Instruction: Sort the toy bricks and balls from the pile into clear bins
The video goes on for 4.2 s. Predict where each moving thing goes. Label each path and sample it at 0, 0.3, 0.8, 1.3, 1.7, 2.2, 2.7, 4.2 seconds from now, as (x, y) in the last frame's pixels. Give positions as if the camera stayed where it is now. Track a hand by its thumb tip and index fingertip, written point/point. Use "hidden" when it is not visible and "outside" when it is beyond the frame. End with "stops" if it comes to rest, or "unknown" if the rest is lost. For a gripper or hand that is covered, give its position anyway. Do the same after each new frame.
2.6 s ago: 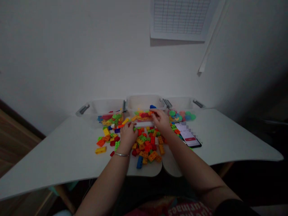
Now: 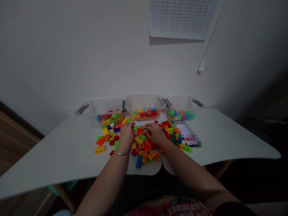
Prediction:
small red brick: hidden hidden hidden (133, 127) (134, 127) (142, 129) (146, 129) (152, 109)
left hand: (132, 127)/(134, 124) (132, 127)/(135, 124) (133, 128)/(135, 124) (132, 128)/(133, 125) (136, 126)/(137, 121) (143, 128)/(143, 120) (139, 126)/(141, 122) (138, 129)/(139, 128)
right hand: (145, 132)/(143, 129) (146, 132)/(144, 129) (146, 132)/(144, 130) (146, 132)/(144, 130) (146, 132)/(144, 127) (146, 132)/(141, 127) (147, 131)/(144, 128) (151, 107)/(151, 109)

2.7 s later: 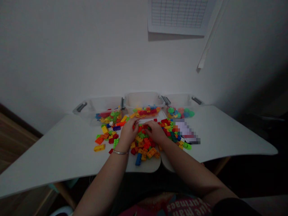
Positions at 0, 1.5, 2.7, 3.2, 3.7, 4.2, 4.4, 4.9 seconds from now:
small red brick: (145, 127) (150, 107) hidden hidden hidden hidden hidden hidden
bright orange brick: hidden hidden (141, 128) (143, 126) (145, 125) (146, 126) (145, 126) (148, 111)
left hand: (138, 124)/(140, 120) (137, 127)/(138, 126) (138, 128)/(138, 130) (139, 126)/(140, 127) (141, 126)/(143, 127) (142, 128)/(143, 128) (140, 127)/(142, 127) (136, 127)/(137, 125)
right hand: (146, 129)/(143, 126) (150, 105)/(150, 107) (146, 130)/(142, 127) (146, 129)/(144, 122) (146, 129)/(143, 123) (146, 128)/(144, 126) (147, 128)/(144, 127) (152, 116)/(149, 115)

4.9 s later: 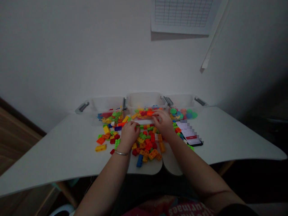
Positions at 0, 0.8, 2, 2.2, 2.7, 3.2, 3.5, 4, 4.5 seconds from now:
bright orange brick: (150, 112) (151, 108) (150, 106) (150, 106) (150, 106) (150, 106) (150, 106) (150, 106) hidden
small lime green brick: hidden hidden hidden (146, 126) (147, 128) (147, 126) (151, 117) (156, 105) (152, 109)
left hand: (137, 128)/(139, 126) (137, 128)/(138, 127) (138, 127)/(139, 127) (140, 127)/(141, 127) (143, 129)/(144, 130) (142, 132)/(142, 131) (142, 131)/(142, 131) (145, 132)/(144, 131) (145, 131)/(145, 131)
right hand: (154, 117)/(151, 116) (152, 111)/(150, 106) (146, 130)/(144, 124) (147, 130)/(144, 124) (147, 130)/(144, 126) (149, 129)/(145, 125) (153, 120)/(149, 115) (159, 106)/(154, 104) (153, 111)/(152, 105)

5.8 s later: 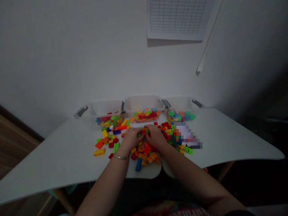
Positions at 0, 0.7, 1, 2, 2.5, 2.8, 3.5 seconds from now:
red-orange brick: (144, 132) (144, 131) (145, 131) (155, 108) (153, 113) stops
left hand: (143, 135)/(143, 132) (142, 131)/(141, 126) (140, 131)/(141, 129) (134, 130)/(129, 126) stops
right hand: (147, 134)/(144, 127) (145, 134)/(141, 129) (147, 133)/(143, 130) (157, 110)/(151, 107) (151, 112)/(149, 108) (151, 113)/(149, 108) (141, 140)/(138, 134)

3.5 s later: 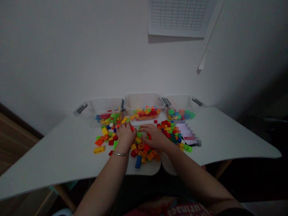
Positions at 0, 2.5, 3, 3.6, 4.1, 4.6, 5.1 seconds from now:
bunch of mixed toy bricks: (146, 151) (147, 137) (147, 135) (146, 137) stops
yellow brick: hidden hidden hidden (147, 133) (146, 130) (145, 128) (145, 126)
right hand: (141, 138)/(138, 132) (133, 148)/(130, 143) (132, 138)/(131, 138) (144, 135)/(144, 128) (147, 132)/(144, 126) (145, 132)/(147, 132) (147, 127)/(149, 125)

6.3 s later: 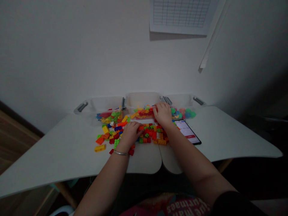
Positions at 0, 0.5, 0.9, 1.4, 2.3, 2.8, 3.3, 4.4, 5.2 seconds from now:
orange brick: (141, 128) (140, 124) (142, 127) (144, 127) (156, 108) (151, 108) stops
dark red brick: hidden hidden hidden hidden hidden hidden hidden (148, 130) (148, 120)
left hand: (142, 130)/(142, 127) (141, 126)/(140, 122) (142, 126)/(141, 119) (141, 126)/(141, 121) (138, 127)/(139, 126) (139, 127)/(139, 127) (140, 128)/(139, 123) (144, 131)/(144, 121) (138, 125)/(139, 122)
right hand: (154, 107)/(154, 107) (152, 119)/(150, 112) (144, 131)/(141, 125) (144, 130)/(142, 126) (157, 110)/(154, 108) (150, 110)/(150, 107) (152, 113)/(151, 104) (145, 133)/(142, 127) (150, 123)/(147, 118)

